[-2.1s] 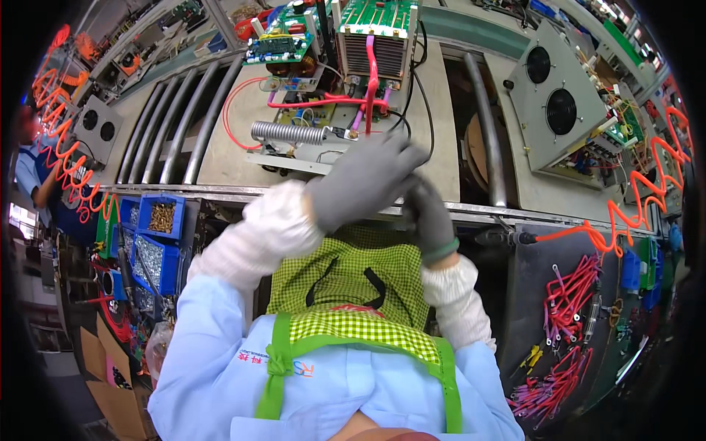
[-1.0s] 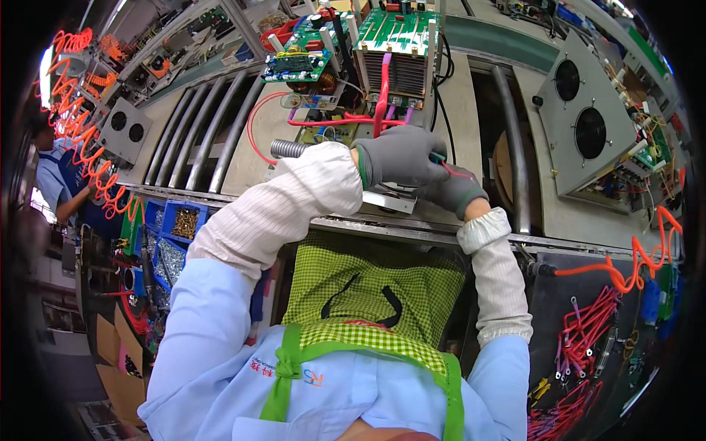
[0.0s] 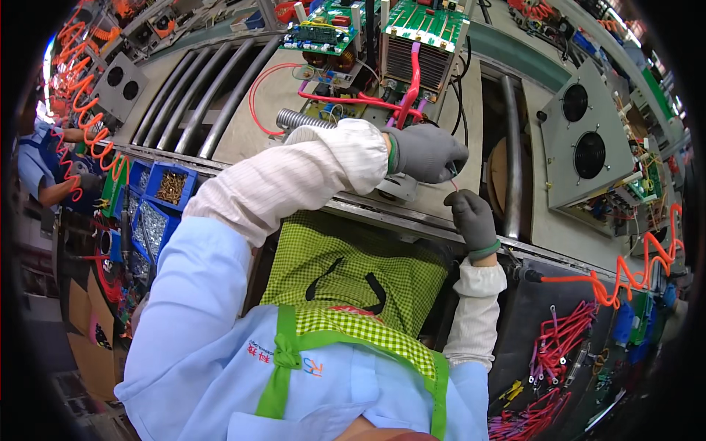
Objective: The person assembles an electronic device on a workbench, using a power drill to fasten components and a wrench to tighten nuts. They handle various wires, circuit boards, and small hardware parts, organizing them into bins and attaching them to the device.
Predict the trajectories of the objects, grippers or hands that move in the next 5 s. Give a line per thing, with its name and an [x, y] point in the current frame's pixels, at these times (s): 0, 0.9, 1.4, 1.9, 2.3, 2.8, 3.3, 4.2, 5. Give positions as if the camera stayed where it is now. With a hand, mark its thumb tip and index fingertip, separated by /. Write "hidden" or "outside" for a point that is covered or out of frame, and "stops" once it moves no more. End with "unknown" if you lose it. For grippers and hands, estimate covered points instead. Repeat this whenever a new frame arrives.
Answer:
small circuit board with blue capacitors and wires: [452, 169] [455, 185] [452, 181] [448, 180] [442, 173] [433, 163] [427, 161] [438, 155] [429, 165]
left hand: [450, 186]/[451, 167] [450, 190]/[453, 181] [442, 177]/[448, 179] [447, 173]/[452, 166] [459, 184]/[459, 167] [434, 178]/[437, 139] [429, 168]/[422, 159] [402, 183]/[399, 175] [409, 164]/[405, 160]
right hand: [453, 197]/[449, 207] [469, 193]/[465, 183] [466, 186]/[456, 175] [458, 188]/[454, 174] [452, 194]/[448, 183] [457, 182]/[450, 175] [443, 180]/[438, 164] [414, 163]/[409, 158] [411, 170]/[408, 165]

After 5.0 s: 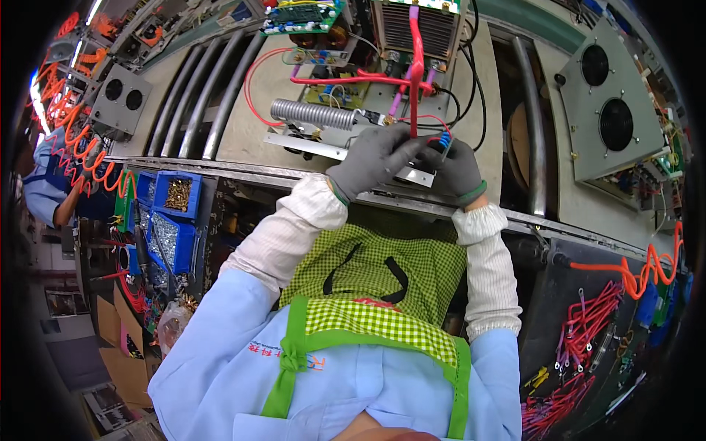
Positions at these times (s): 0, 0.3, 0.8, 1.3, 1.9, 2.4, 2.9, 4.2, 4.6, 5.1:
small circuit board with blue capacitors and wires: [443, 143] [448, 141] [455, 148] [455, 155] [456, 162] [461, 162] [453, 161] [446, 153] [462, 146] [464, 141]
thick red cable with purple sleeves: [417, 73] [423, 72] [436, 75] [445, 82] [452, 87] [455, 91] [443, 90] [424, 74] [450, 69] [452, 67]
left hand: [421, 145]/[417, 139] [424, 150]/[422, 138] [434, 154]/[432, 138] [438, 154]/[439, 138] [441, 156]/[437, 151] [443, 161]/[442, 157] [435, 161]/[435, 152] [411, 157]/[406, 151] [423, 152]/[421, 144] [420, 154]/[416, 140]
right hand: [425, 150]/[421, 144] [429, 153]/[425, 145] [436, 158]/[431, 151] [440, 163]/[434, 157] [437, 166]/[431, 159] [440, 167]/[433, 158] [435, 164]/[423, 153] [419, 156]/[411, 146] [437, 152]/[430, 144] [427, 144]/[420, 135]

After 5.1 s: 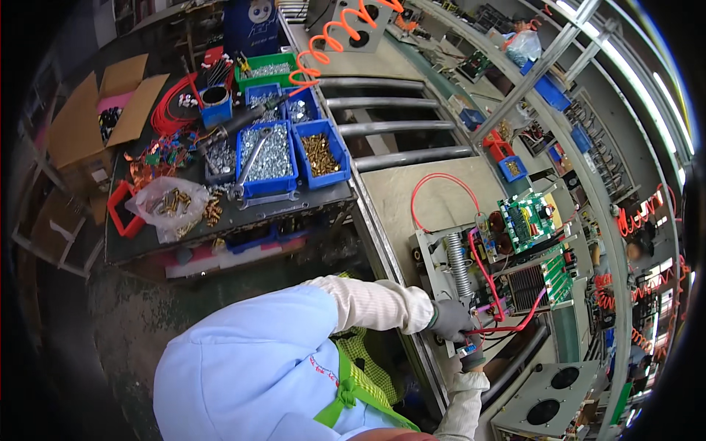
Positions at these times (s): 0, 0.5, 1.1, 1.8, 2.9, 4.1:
pneumatic ratchet wrench: [237, 121] [237, 121] [258, 97] [457, 384] [476, 344] [474, 339]
thick red cable with purple sleeves: [521, 326] [519, 326] [523, 329] [518, 325] [503, 304] [504, 320]
left hand: [460, 341]/[463, 331] [242, 135]/[243, 111] [239, 119]/[233, 96] [439, 386]/[476, 362] [461, 337]/[460, 332] [461, 340]/[460, 333]
right hand: [457, 333]/[457, 324] [456, 334]/[458, 325] [464, 345]/[468, 336] [451, 410]/[471, 389] [468, 363]/[480, 349] [470, 358]/[479, 346]

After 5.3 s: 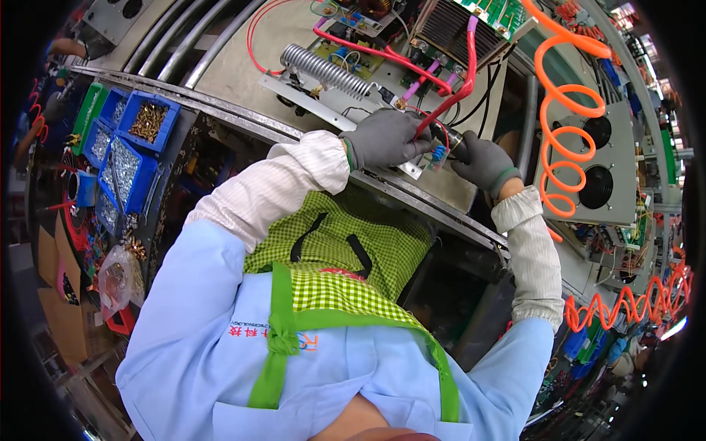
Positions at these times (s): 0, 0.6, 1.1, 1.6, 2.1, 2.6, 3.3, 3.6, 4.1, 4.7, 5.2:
pneumatic ratchet wrench: [452, 141] [462, 132] [510, 128] [561, 177] [336, 211] [97, 164] hidden hidden hidden [94, 175] [94, 175]
silver pneumatic screwdriver: hidden hidden hidden hidden hidden hidden hidden [530, 377] [533, 350] hidden hidden
small open-end wrench: hidden hidden hidden hidden hidden [159, 192] hidden hidden hidden [166, 170] [250, 68]
thick red cable with purple sleeves: [468, 88] [470, 90] [481, 101] stops
left hand: [427, 150]/[423, 142] [434, 152]/[425, 138] [414, 174]/[415, 135] [417, 178]/[423, 137] [344, 221]/[361, 127] [108, 180]/[99, 173] [165, 182]/[166, 172] [166, 162]/[162, 159] [161, 174]/[158, 170] [163, 180]/[162, 173] [258, 59]/[279, 46]
right hand: [458, 164]/[467, 147] [461, 156]/[474, 131] [512, 162]/[526, 121] [560, 210]/[580, 181] [365, 228]/[361, 169] [419, 210]/[415, 163] [437, 265]/[454, 245] [527, 346]/[538, 351] [521, 357]/[534, 362] unknown

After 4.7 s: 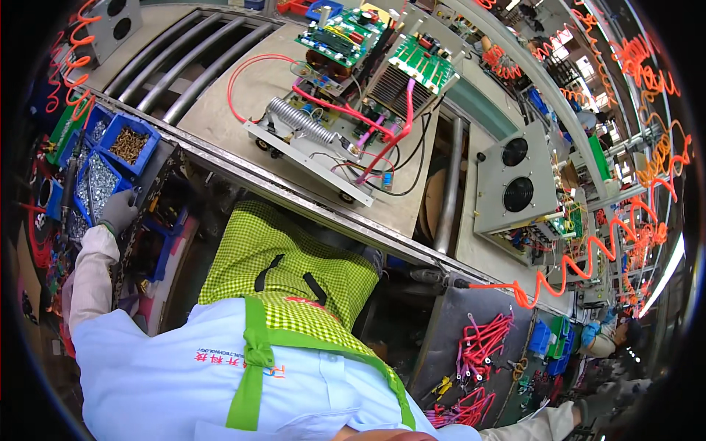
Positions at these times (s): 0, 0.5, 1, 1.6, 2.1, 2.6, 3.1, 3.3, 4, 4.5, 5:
silver pneumatic screwdriver: [612, 395] [539, 9] outside outside outside outside outside outside outside outside [462, 31]
small open-end wrench: [137, 196] [236, 107] [285, 105] [287, 105] [289, 106] [293, 104] [297, 107] [298, 109] [298, 111] [329, 125] [346, 145]
left hand: [132, 206]/[131, 200] [242, 101]/[256, 94] [293, 108]/[302, 104] [302, 91]/[311, 98] [305, 87]/[313, 93] [304, 87]/[314, 93] [306, 101]/[312, 95] [308, 101]/[316, 95] [311, 96]/[319, 96] [343, 103]/[350, 110] [351, 151]/[367, 142]

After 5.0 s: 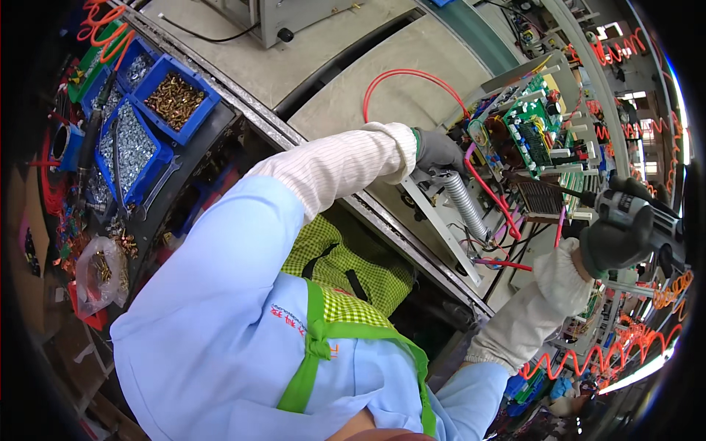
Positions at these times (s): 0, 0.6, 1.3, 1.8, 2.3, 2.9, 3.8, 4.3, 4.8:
silver pneumatic screwdriver: [638, 215] [627, 217] [626, 213] [623, 196] [621, 206] [637, 190] [640, 213] [639, 264] [623, 252]
small open-end wrench: [443, 172] [455, 177] [459, 173] [455, 172] [455, 173] [437, 156] [451, 179] [456, 189] [467, 198]
left hand: [445, 178]/[465, 177] [481, 173]/[482, 180] [479, 175]/[481, 179] [479, 175]/[479, 178] [481, 173]/[478, 181] [471, 155]/[470, 162] [470, 180]/[471, 182] [418, 177]/[425, 174] [421, 183]/[423, 175]
right hand: [648, 215]/[636, 183] [635, 215]/[638, 189] [638, 216]/[641, 184] [637, 199]/[631, 175] [635, 208]/[627, 184] [613, 178]/[637, 174] [634, 196]/[640, 201] [645, 255]/[652, 239] [628, 242]/[633, 228]

